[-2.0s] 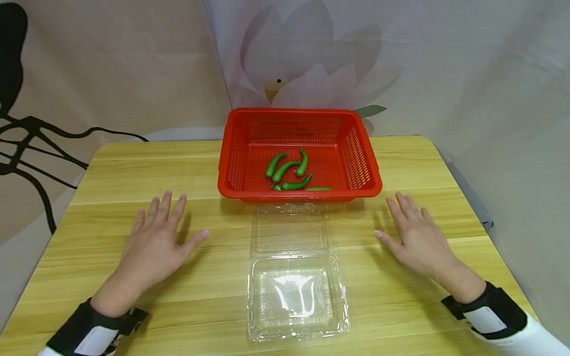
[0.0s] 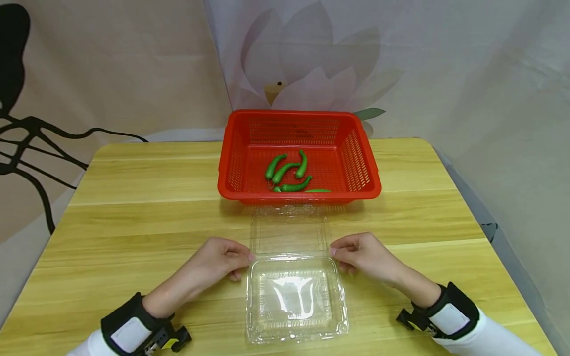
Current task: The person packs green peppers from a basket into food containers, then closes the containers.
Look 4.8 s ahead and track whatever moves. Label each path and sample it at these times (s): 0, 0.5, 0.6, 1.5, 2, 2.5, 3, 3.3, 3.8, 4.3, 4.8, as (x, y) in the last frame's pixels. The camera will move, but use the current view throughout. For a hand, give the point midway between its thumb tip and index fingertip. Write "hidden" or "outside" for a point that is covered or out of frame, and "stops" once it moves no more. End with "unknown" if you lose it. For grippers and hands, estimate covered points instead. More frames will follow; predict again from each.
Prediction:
clear plastic clamshell container: (294, 273) (293, 274) (292, 274) (294, 280) (294, 282) (292, 272) (287, 261) (285, 259) (281, 255) (276, 252) (274, 252)
left hand: (252, 258) (252, 258) (252, 259) (252, 273) (251, 277) (251, 264) (248, 253) (247, 250) (246, 248) (241, 245) (236, 246)
right hand: (325, 251) (325, 256) (325, 257) (330, 269) (331, 274) (327, 262) (322, 251) (319, 247) (314, 241) (309, 237) (321, 224)

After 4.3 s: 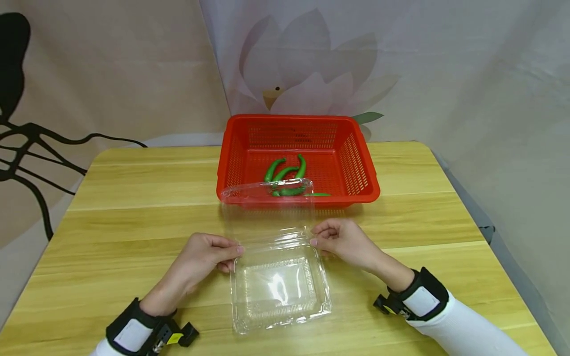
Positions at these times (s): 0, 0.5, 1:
right hand: (308, 240) (320, 227) (332, 183)

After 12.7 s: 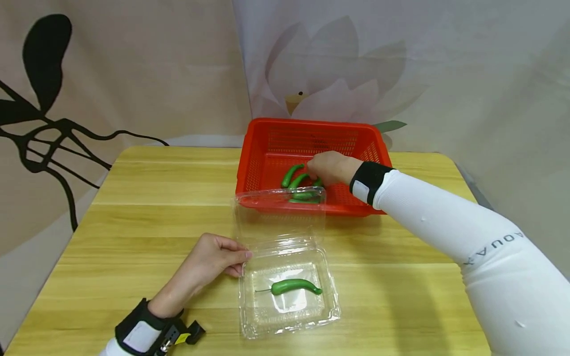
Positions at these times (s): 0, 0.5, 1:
green pepper: (318, 179) (320, 178) (321, 156)
right hand: (316, 182) (319, 180) (318, 161)

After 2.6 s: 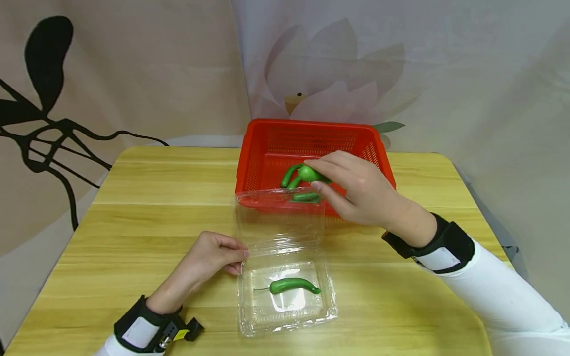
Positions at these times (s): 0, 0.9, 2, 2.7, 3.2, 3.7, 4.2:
green pepper: (314, 175) (279, 285) (280, 300) (289, 298) stops
right hand: (304, 178) (276, 284) (285, 305) (277, 305) (272, 253) (285, 180) (295, 143)

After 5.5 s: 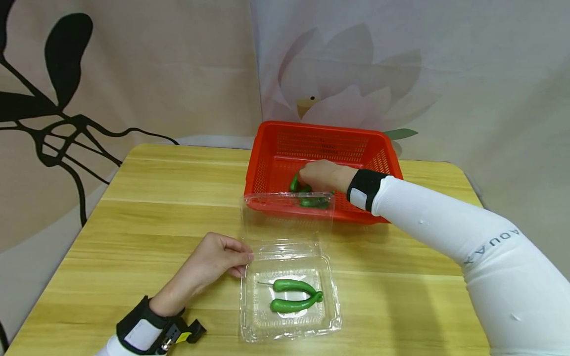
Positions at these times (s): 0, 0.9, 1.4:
pair of green peppers: (300, 183) (305, 180) (317, 159)
right hand: (302, 192) (303, 184) (311, 166)

